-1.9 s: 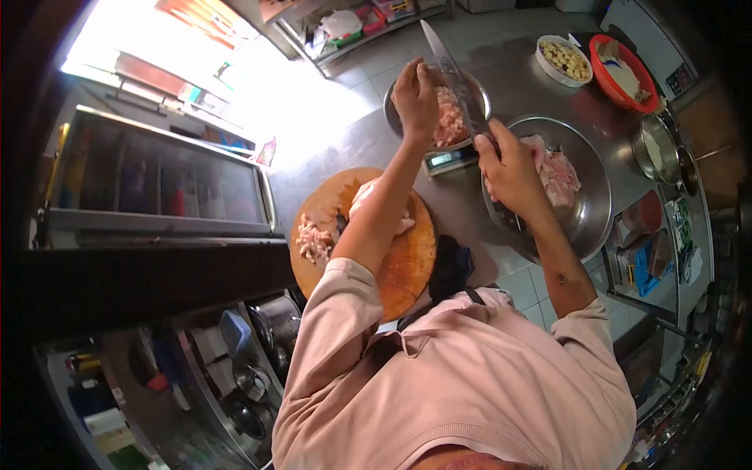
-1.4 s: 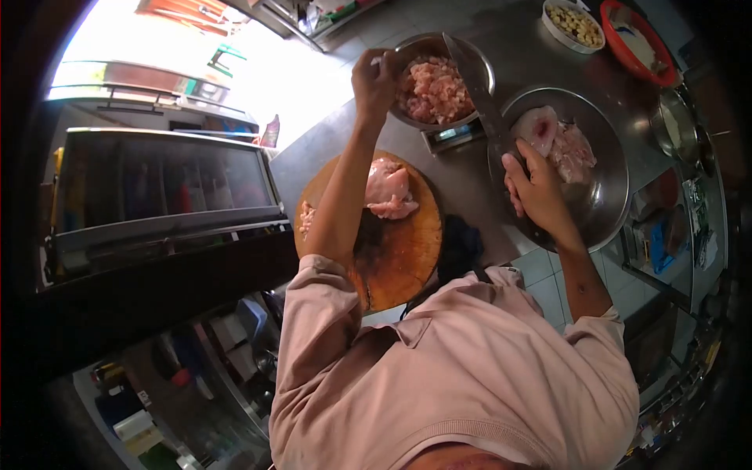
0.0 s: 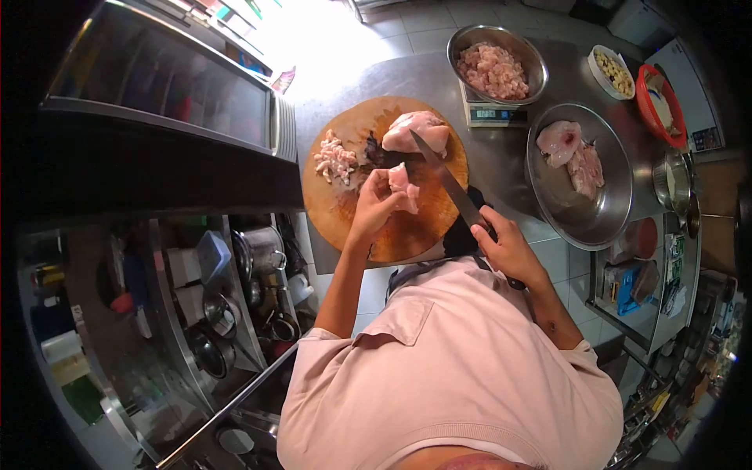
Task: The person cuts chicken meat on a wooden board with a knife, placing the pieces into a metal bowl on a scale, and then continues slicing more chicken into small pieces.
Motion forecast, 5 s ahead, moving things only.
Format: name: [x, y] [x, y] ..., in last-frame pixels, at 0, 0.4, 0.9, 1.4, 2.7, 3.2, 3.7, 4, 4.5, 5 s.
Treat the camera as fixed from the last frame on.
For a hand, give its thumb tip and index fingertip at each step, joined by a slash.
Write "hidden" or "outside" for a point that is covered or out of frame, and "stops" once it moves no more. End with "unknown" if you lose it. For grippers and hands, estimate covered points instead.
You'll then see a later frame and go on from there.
long kitchen knife: [456, 194] [453, 201] [454, 212] [441, 222] [443, 209] [436, 221] [443, 224] [438, 220] stops
small piece of raw chicken: [403, 187] [410, 202] [406, 197] [403, 196] [412, 178] stops
thin strip of raw chicken: hidden hidden hidden hidden [386, 216] [399, 216] [405, 208] stops
left hand: [404, 190]/[400, 176] [415, 211]/[414, 190] [405, 200]/[403, 191] [402, 213]/[397, 206] [384, 222]/[378, 219] [393, 218]/[388, 223] [409, 216]/[406, 208] [411, 216]/[409, 209] [405, 221]/[401, 216] [404, 221]/[401, 216]
right hand: [476, 224]/[487, 226] [475, 229]/[483, 227] [481, 236]/[486, 233] [475, 240]/[479, 236] [476, 227]/[479, 223] [472, 238]/[477, 236] [476, 244]/[482, 241] [474, 243]/[476, 236] [479, 244]/[484, 238] [470, 243]/[474, 237]

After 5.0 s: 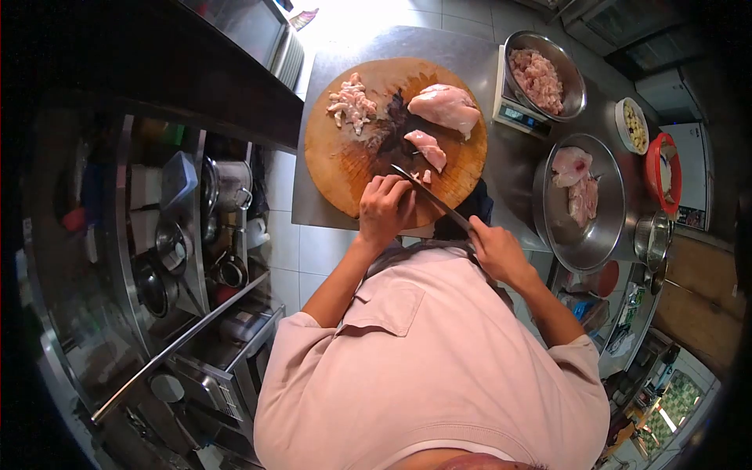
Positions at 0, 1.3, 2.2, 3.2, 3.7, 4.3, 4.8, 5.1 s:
long kitchen knife: [439, 203] [459, 194] [495, 197] [494, 191] [472, 174] [465, 185] [475, 180] [477, 175]
small piece of raw chicken: [428, 148] [428, 148] [428, 148] [430, 158] [427, 150] [428, 147] [430, 152] [432, 164]
left hand: [411, 190]/[410, 184] [408, 187]/[409, 174] [457, 116]/[464, 107] [443, 146]/[444, 143] [424, 148]/[425, 136] [435, 153]/[437, 144] [432, 151]/[431, 124] [430, 164]/[425, 154]
right hand: [471, 231]/[475, 226] [490, 229]/[493, 226] [508, 230]/[510, 227] [508, 223]/[507, 224] [493, 210]/[497, 212] [487, 217]/[492, 219] [494, 213]/[498, 212] [496, 209]/[499, 209]

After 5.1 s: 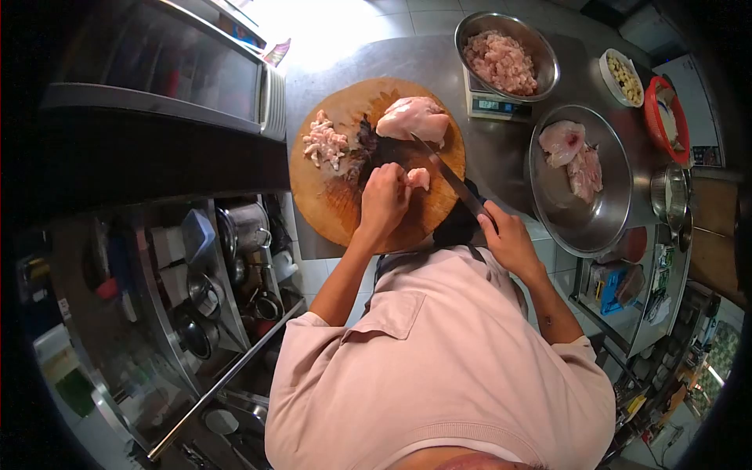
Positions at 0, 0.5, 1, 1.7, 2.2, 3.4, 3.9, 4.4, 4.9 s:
long kitchen knife: [456, 183] [449, 193] [458, 218] [435, 199] [427, 197] [407, 191] [448, 210] [451, 186] [434, 214]
small piece of raw chicken: [416, 179] [410, 195] [413, 193] [413, 199] [408, 194] stops
left hand: [409, 182]/[402, 174] [397, 189]/[393, 173] [418, 201]/[416, 189] [415, 201]/[413, 191] [409, 206]/[406, 197] [413, 206]/[409, 198] [411, 204]/[408, 195] [404, 204]/[399, 194] [394, 204]/[394, 196]
right hand: [482, 213]/[486, 212] [477, 220]/[483, 219] [490, 240]/[495, 236] [471, 223]/[473, 216] [464, 223]/[469, 220] [444, 214]/[446, 207] [487, 239]/[488, 230] [474, 209]/[479, 208] [469, 235]/[474, 232]

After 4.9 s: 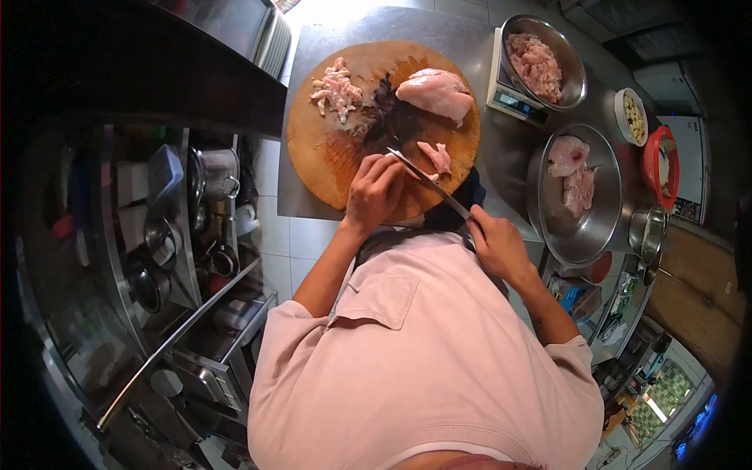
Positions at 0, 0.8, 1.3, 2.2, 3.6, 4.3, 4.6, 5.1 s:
long kitchen knife: [439, 192] [444, 198] [475, 222] [472, 199] [489, 198] [481, 193] [464, 197] [458, 202]
small piece of raw chicken: [412, 168] [409, 165] [409, 165] [425, 160] [423, 172] stops
left hand: [401, 172]/[404, 163] [401, 171]/[402, 161] [401, 177]/[402, 163] [425, 179]/[430, 170] [409, 160]/[433, 150] [419, 181]/[435, 164] [429, 175]/[426, 153] [431, 174]/[428, 166]
right hand: [471, 220]/[476, 219] [477, 230]/[480, 225] [509, 247]/[512, 245] [494, 232]/[499, 234] [503, 236]/[506, 238] [496, 234]/[500, 235] [486, 233]/[490, 235] [482, 242]/[487, 239]

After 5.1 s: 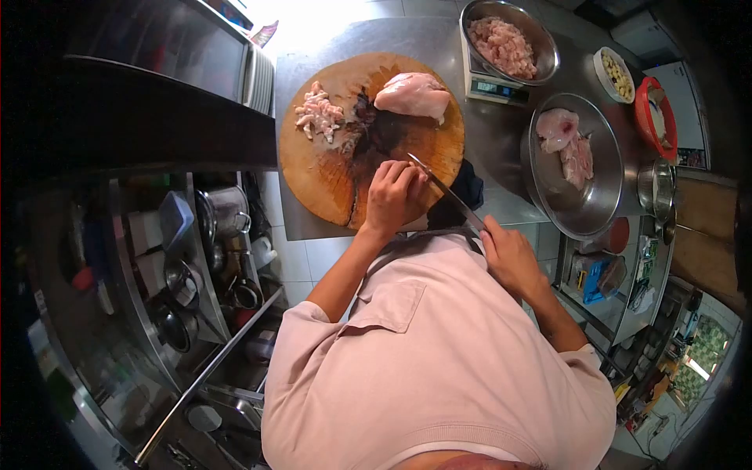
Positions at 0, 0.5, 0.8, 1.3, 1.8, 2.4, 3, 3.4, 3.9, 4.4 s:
long kitchen knife: [454, 197] [446, 195] [432, 179] [443, 176] [448, 195] [438, 174] [441, 198] [431, 192] [427, 164] [434, 202]
small piece of raw chicken: [419, 173] [417, 174] [416, 168] [413, 168] [410, 171] [410, 178] [410, 176] [407, 175] [403, 179] [402, 179]
left hand: [422, 175]/[418, 168] [419, 177]/[418, 169] [417, 177]/[416, 169] [416, 180]/[411, 168] [414, 179]/[414, 172] [412, 183]/[407, 170] [407, 186]/[408, 177] [405, 185]/[404, 177] [406, 189]/[399, 175] [403, 193]/[401, 183]
right hand: [484, 232]/[489, 228] [474, 230]/[479, 225] [462, 210]/[467, 206] [475, 211]/[480, 207] [484, 228]/[489, 222] [472, 205]/[477, 203] [478, 226]/[482, 220] [467, 219]/[470, 212] [459, 195]/[464, 194] [470, 231]/[473, 224]

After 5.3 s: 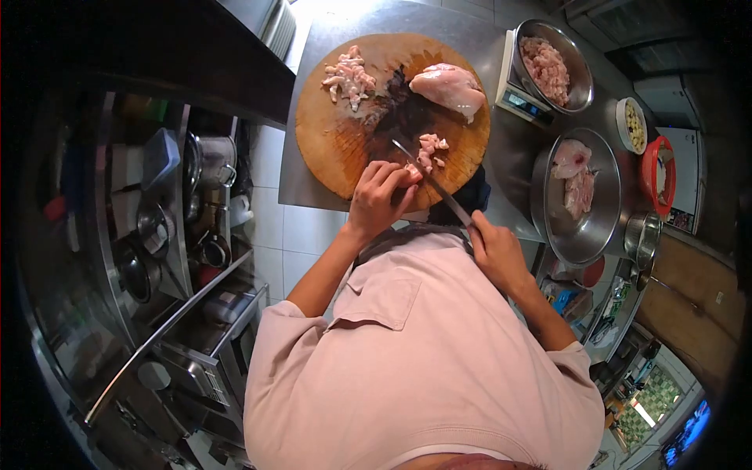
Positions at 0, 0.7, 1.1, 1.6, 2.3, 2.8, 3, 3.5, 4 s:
long kitchen knife: [441, 192] [433, 187] [444, 180] [438, 203] [435, 180] [423, 196] [414, 184] [452, 146] [445, 173]
small piece of raw chicken: [416, 169] [423, 160] [419, 161] [423, 159] stops
left hand: [412, 185]/[409, 173] [411, 179]/[410, 172] [409, 189]/[411, 178] [410, 188]/[409, 179] [407, 185]/[407, 172] [406, 193]/[407, 185] [406, 191]/[406, 184] [429, 174]/[423, 148] [430, 170]/[424, 136]
right hand: [472, 226]/[476, 224] [465, 220]/[470, 217] [471, 216]/[476, 215] [471, 236]/[475, 230] [465, 218]/[472, 215] [456, 228]/[461, 221] [446, 210]/[449, 203] [482, 187]/[486, 187] [468, 204]/[472, 204]

